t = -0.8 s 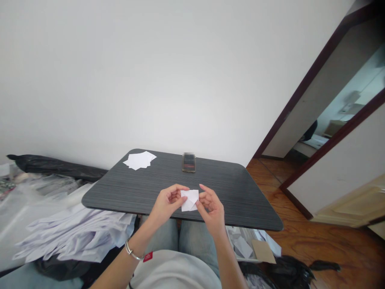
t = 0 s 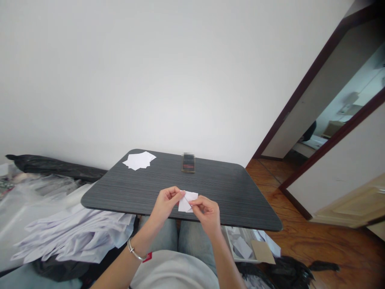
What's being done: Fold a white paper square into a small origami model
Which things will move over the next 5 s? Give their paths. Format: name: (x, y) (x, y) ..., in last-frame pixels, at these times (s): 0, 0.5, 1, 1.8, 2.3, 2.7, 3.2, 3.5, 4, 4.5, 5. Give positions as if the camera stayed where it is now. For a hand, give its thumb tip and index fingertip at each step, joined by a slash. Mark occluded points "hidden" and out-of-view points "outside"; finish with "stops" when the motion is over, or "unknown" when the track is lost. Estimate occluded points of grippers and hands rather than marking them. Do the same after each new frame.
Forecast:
folded white origami paper: (188, 201) (189, 202) (192, 201) (189, 207) (190, 205) (190, 206) (188, 201) (187, 198) (186, 197) (191, 196) (192, 195)
left hand: (187, 192)/(182, 199) (187, 194)/(185, 200) (189, 197)/(187, 202) (191, 199)/(187, 206) (195, 201)/(189, 207) (194, 203)/(188, 210) (191, 200)/(187, 206) (190, 197)/(186, 204) (188, 195)/(184, 202) (189, 195)/(185, 202) (187, 194)/(186, 197)
right hand: (192, 204)/(188, 206) (198, 198)/(196, 192) (193, 197)/(194, 205) (192, 198)/(192, 204) (193, 196)/(194, 203) (194, 195)/(195, 201) (193, 199)/(194, 205) (192, 201)/(194, 208) (190, 204)/(191, 206) (193, 197)/(194, 204) (193, 198)/(194, 203)

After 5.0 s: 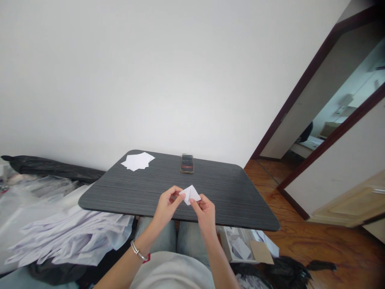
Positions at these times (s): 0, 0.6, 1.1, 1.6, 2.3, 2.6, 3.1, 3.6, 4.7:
left hand: (185, 194)/(185, 197) (187, 198)/(186, 197) (186, 202)/(186, 200) (186, 199)/(184, 202) (186, 196)/(183, 200) (186, 196)/(181, 198) (188, 195)/(185, 192) (186, 194)/(187, 191) (189, 196)/(187, 191)

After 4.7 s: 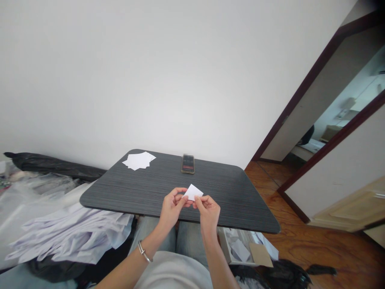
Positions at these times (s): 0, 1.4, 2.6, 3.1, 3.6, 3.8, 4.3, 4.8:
folded white origami paper: (193, 193) (189, 193) (191, 193) (186, 196) (189, 202) (189, 202) (188, 208) (185, 206)
left hand: (190, 196)/(188, 191) (190, 198)/(186, 188) (181, 194)/(185, 185) (185, 197)/(186, 192) (186, 199)/(185, 197) (186, 199)/(186, 197) (186, 203)/(185, 203) (184, 198)/(184, 193)
right hand: (195, 197)/(197, 201) (190, 199)/(190, 203) (192, 199)/(191, 205) (194, 197)/(189, 196) (191, 200)/(191, 199) (191, 200)/(192, 200) (190, 204)/(191, 206) (189, 206)/(189, 207)

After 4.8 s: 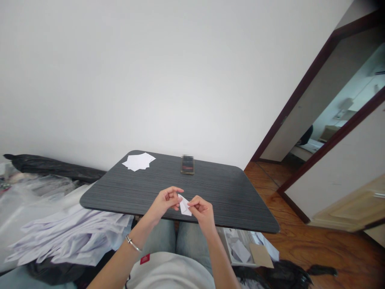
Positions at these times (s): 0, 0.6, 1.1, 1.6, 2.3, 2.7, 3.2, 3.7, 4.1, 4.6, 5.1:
left hand: (183, 198)/(184, 194) (185, 196)/(181, 197) (185, 197)/(182, 198) (186, 196)/(183, 198) (185, 198)/(185, 197) (187, 198)/(186, 200) (188, 200)/(185, 196) (190, 200)/(186, 200) (188, 199)/(185, 205) stops
right hand: (188, 206)/(188, 207) (187, 205)/(186, 209) (191, 206)/(188, 206) (186, 203)/(184, 204) (188, 203)/(185, 203) (187, 203)/(187, 206) (190, 200)/(188, 201) (194, 197)/(193, 199) (197, 196)/(194, 198) (196, 198)/(193, 201) (195, 198)/(192, 203)

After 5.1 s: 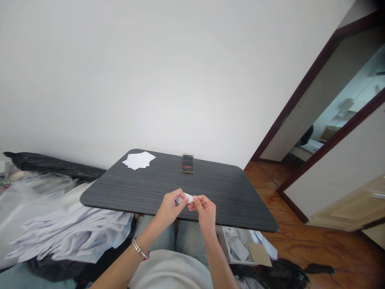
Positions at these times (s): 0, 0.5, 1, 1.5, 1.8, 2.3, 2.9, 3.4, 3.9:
left hand: (187, 198)/(184, 204) (188, 199)/(184, 200) (189, 196)/(182, 198) (189, 198)/(181, 196) (189, 201)/(180, 194) (184, 201)/(176, 192) (186, 200)/(183, 206) (187, 202)/(183, 209) (185, 201)/(181, 206)
right hand: (195, 196)/(192, 201) (192, 198)/(191, 205) (194, 197)/(193, 204) (191, 197)/(190, 204) (190, 197)/(189, 206) (188, 199)/(188, 207) (185, 200)/(186, 206) (183, 206)/(185, 211) (188, 207)/(186, 211)

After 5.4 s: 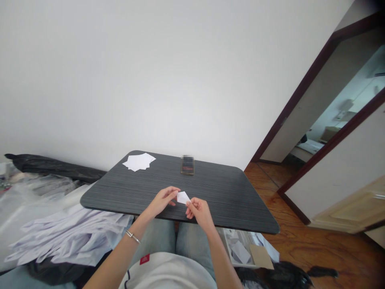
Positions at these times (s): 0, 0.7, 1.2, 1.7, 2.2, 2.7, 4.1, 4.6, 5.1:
folded white origami paper: (183, 198) (188, 192) (187, 191) (188, 191) (188, 191) (188, 190) (188, 191) (187, 195) (186, 194)
left hand: (178, 193)/(181, 192) (191, 196)/(185, 195) (189, 194)/(184, 192) (189, 197)/(184, 190) (188, 196)/(185, 192) (188, 194)/(184, 190) stops
right hand: (186, 201)/(187, 208) (191, 192)/(191, 195) (192, 192)/(192, 192) (189, 196)/(191, 191) (189, 196)/(192, 191) (191, 194)/(191, 190) (188, 196)/(191, 187) (190, 193)/(188, 199) (193, 191)/(189, 200)

